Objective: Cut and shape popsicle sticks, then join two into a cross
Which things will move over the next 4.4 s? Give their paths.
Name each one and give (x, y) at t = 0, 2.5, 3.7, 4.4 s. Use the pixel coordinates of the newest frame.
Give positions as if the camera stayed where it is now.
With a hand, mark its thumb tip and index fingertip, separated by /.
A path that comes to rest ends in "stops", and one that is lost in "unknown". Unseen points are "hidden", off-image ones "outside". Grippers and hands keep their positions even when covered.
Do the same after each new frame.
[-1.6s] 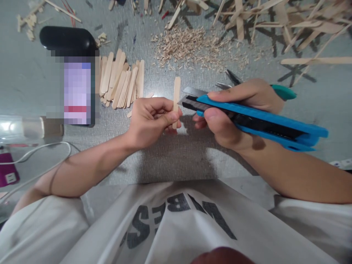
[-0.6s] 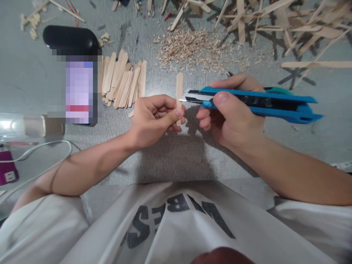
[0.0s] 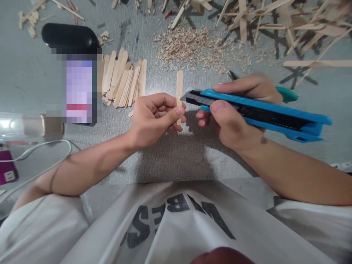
blue utility knife: (256, 114) hidden (276, 116) (238, 134)
wooden popsicle stick: (179, 97) (192, 135) (175, 116) (178, 117)
left hand: (201, 105)/(179, 114) (178, 135)/(178, 141) (179, 124)/(171, 109) (191, 122)/(173, 111)

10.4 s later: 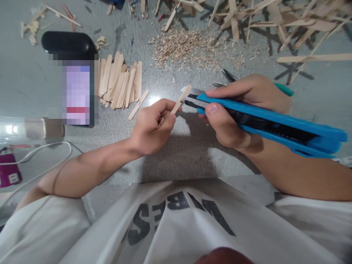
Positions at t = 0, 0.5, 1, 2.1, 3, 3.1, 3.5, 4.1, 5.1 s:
blue utility knife: (265, 123) (259, 117) (219, 112) (235, 121) (246, 100) (248, 98) (242, 114) (235, 120) (235, 125)
wooden popsicle stick: (179, 103) (178, 103) (172, 115) (177, 115) stops
left hand: (177, 113)/(178, 117) (177, 116)/(177, 99) (179, 133)/(182, 133) (187, 121)/(172, 110) (185, 123)/(171, 108) (185, 123)/(171, 108) (182, 122)/(173, 108) stops
right hand: (199, 105)/(202, 103) (205, 103)/(208, 88) (183, 105)/(183, 92) (187, 113)/(186, 110) (184, 106)/(191, 106) (185, 104)/(191, 105) (187, 110)/(191, 109) (185, 112)/(186, 113) (184, 114)/(186, 113)

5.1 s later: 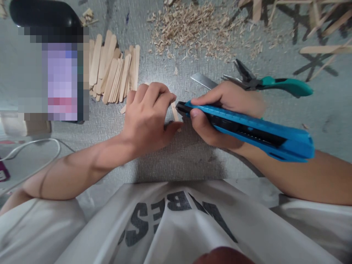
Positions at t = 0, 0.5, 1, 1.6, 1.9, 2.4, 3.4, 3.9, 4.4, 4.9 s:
blue utility knife: (246, 130) (226, 149) (236, 142) (263, 102) (263, 100) (263, 99) (253, 119) (248, 130) (246, 133) hidden
left hand: (182, 118)/(172, 102) (179, 116)/(172, 104) (179, 113)/(170, 105) (189, 123)/(173, 105) (188, 123)/(171, 106) (191, 125)/(168, 108) (189, 123)/(170, 108) (184, 118)/(170, 109) (182, 116)/(171, 110) (185, 120)/(169, 108)
right hand: (186, 113)/(188, 111) (188, 120)/(182, 124) (183, 117)/(185, 117) (191, 99)/(195, 104) (189, 99)/(194, 103) (189, 98)/(192, 102) unknown

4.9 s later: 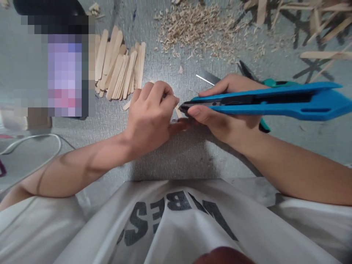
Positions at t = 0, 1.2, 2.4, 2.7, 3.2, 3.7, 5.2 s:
blue utility knife: hidden (260, 106) (258, 119) (257, 119) (263, 107) (260, 128) (226, 154)
left hand: (188, 119)/(172, 106) (189, 121)/(176, 103) (189, 121)/(175, 101) (188, 120)/(175, 101) (188, 121)/(176, 101) (188, 119)/(174, 102) (176, 110)/(171, 104)

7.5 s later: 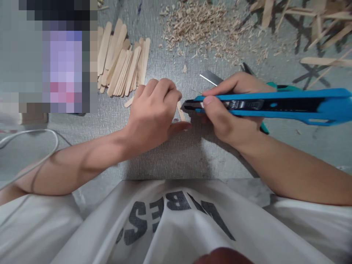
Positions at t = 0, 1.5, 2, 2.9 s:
blue utility knife: (268, 106) (264, 130) (257, 136) (269, 122)
wooden popsicle stick: (181, 111) (181, 111) (181, 111) (186, 104)
left hand: (192, 121)/(176, 101) (187, 119)/(176, 101) (200, 123)/(173, 104) (184, 118)/(187, 93)
right hand: (200, 96)/(202, 104) (198, 111)/(199, 112) (196, 115)/(195, 112) (203, 105)/(206, 105)

